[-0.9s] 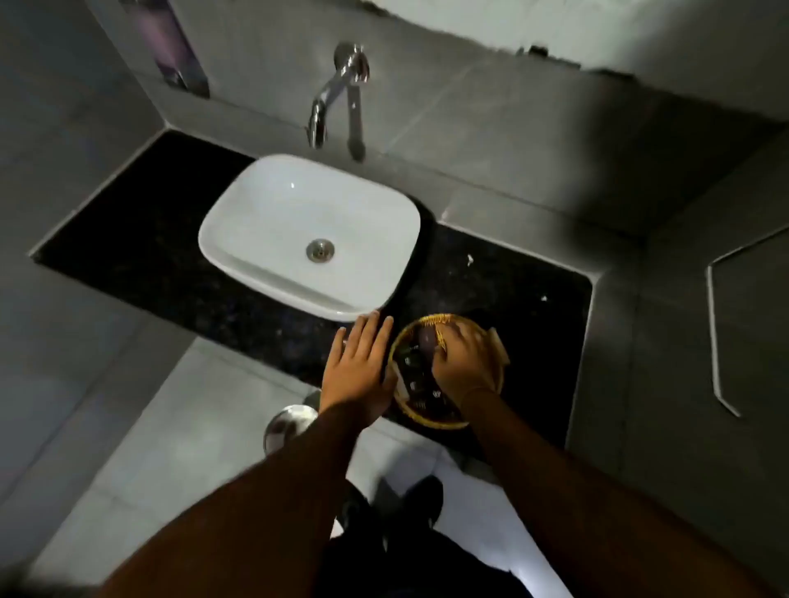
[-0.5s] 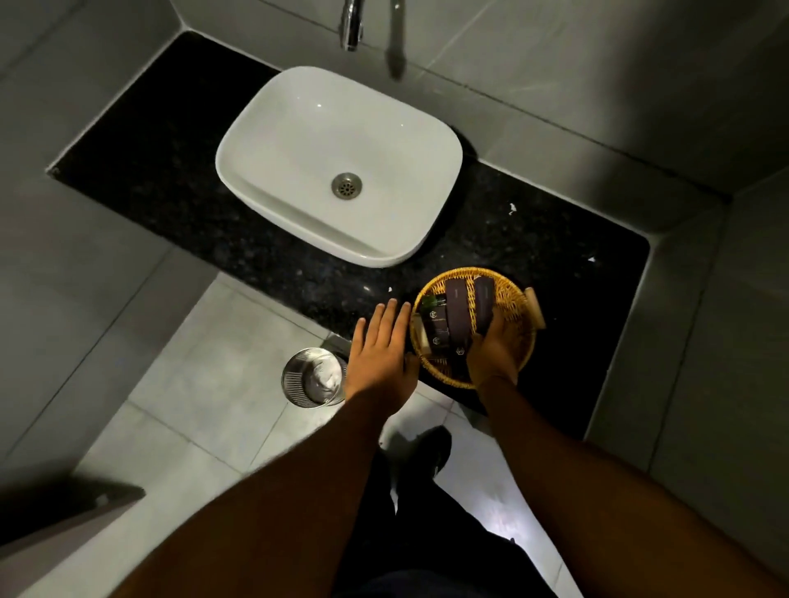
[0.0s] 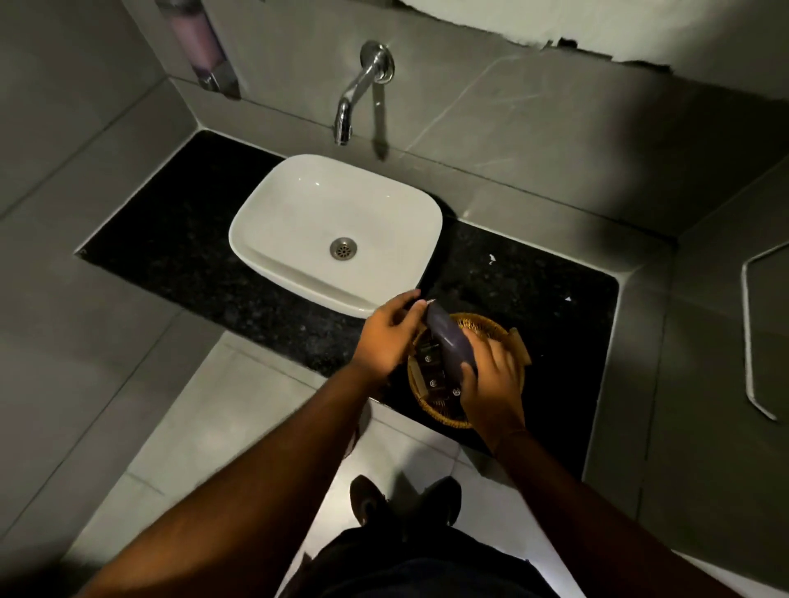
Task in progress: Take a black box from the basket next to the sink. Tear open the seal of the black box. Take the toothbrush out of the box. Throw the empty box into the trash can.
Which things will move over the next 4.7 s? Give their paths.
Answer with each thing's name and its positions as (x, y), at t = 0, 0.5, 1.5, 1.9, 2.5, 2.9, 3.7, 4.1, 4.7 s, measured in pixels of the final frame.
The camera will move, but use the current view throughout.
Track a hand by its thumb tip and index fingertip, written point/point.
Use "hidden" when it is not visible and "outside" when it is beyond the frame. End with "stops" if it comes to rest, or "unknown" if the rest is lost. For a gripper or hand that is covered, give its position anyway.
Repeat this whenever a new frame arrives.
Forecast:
long black cardboard box: (450, 338) (426, 342) (429, 322) (434, 316) (421, 319) (423, 303) (370, 273) (285, 371) (319, 425)
white toothbrush: hidden hidden hidden hidden hidden hidden (472, 315) (396, 325) (354, 405)
small toothpaste tube: hidden hidden hidden hidden hidden hidden (499, 343) (431, 345) (380, 411)
left hand: (419, 305)/(421, 297) (395, 327)/(412, 326) (373, 321)/(388, 312) (376, 329)/(393, 331) (378, 354)/(394, 318) (400, 306)/(395, 259) (318, 263)/(300, 228) (243, 406)/(238, 416) (273, 458)/(284, 474)
right hand: (467, 362)/(471, 333) (405, 357)/(413, 333) (404, 337)/(410, 304) (408, 335)/(416, 302) (457, 300)/(451, 313) (454, 330)/(426, 343) (489, 327)/(483, 330) (418, 333)/(417, 335) (374, 398)/(368, 401)

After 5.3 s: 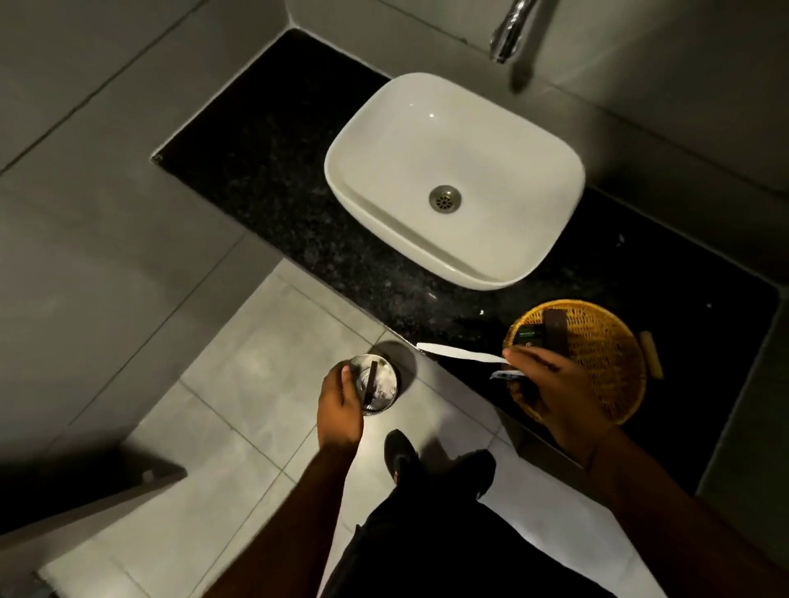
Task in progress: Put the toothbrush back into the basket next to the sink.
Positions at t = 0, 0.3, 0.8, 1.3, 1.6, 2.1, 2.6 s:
white toothbrush: (477, 356) (550, 360) (589, 326) (588, 326) (568, 340) (580, 362) (586, 364)
small toothpaste tube: (508, 375) (554, 374) (634, 365) (617, 368) (599, 376) (605, 369) (602, 360)
left hand: (345, 369)/(353, 365) (534, 328)/(538, 304) (583, 334)/(580, 339) (588, 332)/(589, 337) (563, 336)/(572, 341) (576, 351)/(575, 356) (583, 347)/(578, 351)
right hand: (507, 355)/(503, 354) (554, 352)/(552, 352) (641, 348)/(651, 342) (616, 367)/(636, 354) (601, 367)/(613, 351) (613, 361)/(607, 369) (609, 365)/(604, 365)

